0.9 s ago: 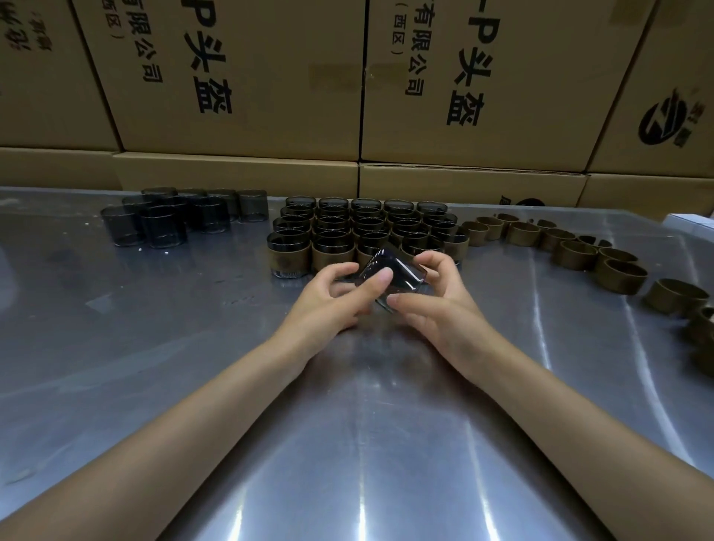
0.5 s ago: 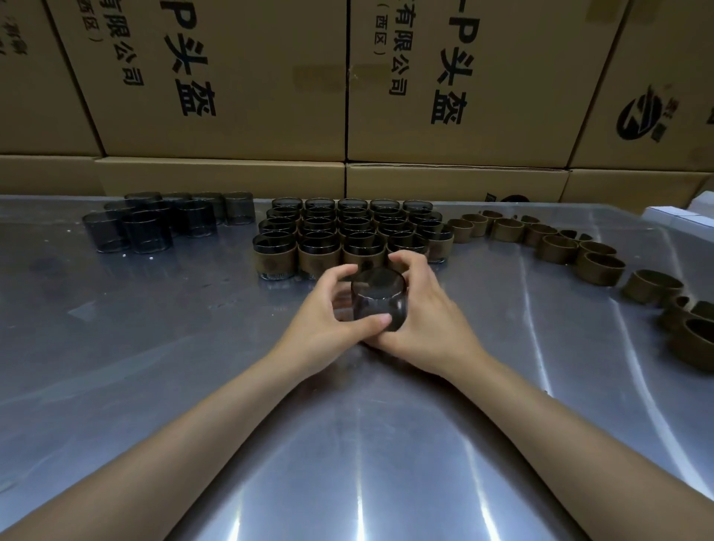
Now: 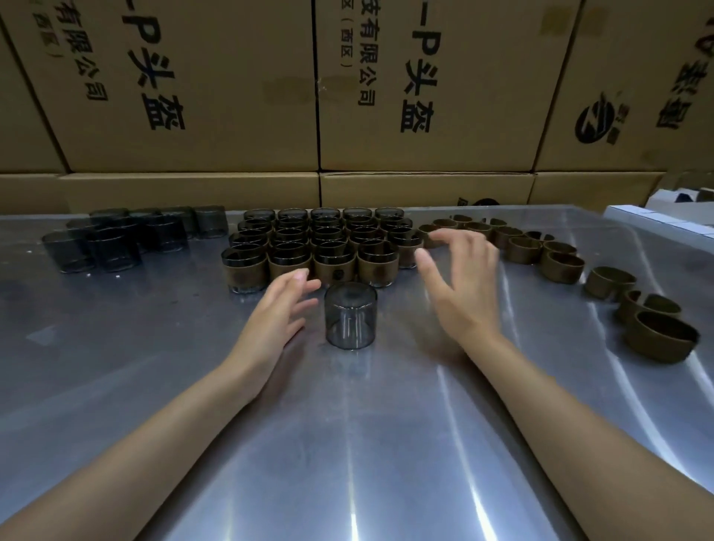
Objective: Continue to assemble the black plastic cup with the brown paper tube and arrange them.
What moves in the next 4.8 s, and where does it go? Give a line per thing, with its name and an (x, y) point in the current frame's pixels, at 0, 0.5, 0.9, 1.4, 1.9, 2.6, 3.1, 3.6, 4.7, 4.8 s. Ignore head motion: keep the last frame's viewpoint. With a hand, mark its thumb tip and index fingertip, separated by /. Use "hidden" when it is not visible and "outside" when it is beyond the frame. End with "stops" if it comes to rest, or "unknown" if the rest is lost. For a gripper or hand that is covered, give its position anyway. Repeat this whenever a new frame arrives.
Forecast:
dark translucent cup: (350, 316) (350, 316) (350, 316) (350, 316) (350, 316) (347, 307) (347, 301) (352, 298) (359, 330) (357, 333)
brown paper tube sleeve: (561, 267) (559, 258) (497, 274) (346, 273) (342, 282) (337, 278) (338, 285) (343, 289) (346, 312) (343, 314)
left hand: (302, 272)/(315, 267) (300, 274)/(320, 273) (298, 272)/(321, 277) (308, 269)/(327, 264) (337, 282)/(355, 273) (325, 277)/(351, 275) (314, 272)/(330, 260) (323, 272)/(333, 264) (321, 248)/(338, 313) (321, 257)/(338, 315)
right hand: (419, 252)/(430, 234) (515, 269)/(547, 256) (480, 272)/(492, 267) (357, 293)/(358, 290) (355, 287)/(358, 264) (356, 287)/(346, 262) (368, 284)/(370, 253) (367, 283)/(345, 295) (375, 257)/(362, 304) (375, 259)/(363, 302)

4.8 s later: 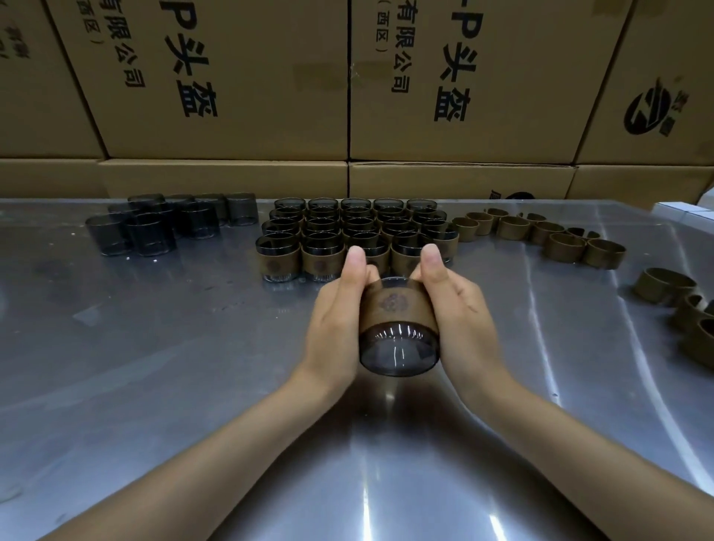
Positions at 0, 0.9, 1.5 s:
dark translucent cup: (398, 328) (446, 287) (454, 259)
brown paper tube sleeve: (398, 309) (445, 291) (453, 263)
left hand: (368, 248)/(382, 309) (334, 263)/(346, 247) (266, 246)/(252, 235)
right hand: (424, 252)/(408, 296) (443, 282)/(459, 276) (452, 249)/(475, 234)

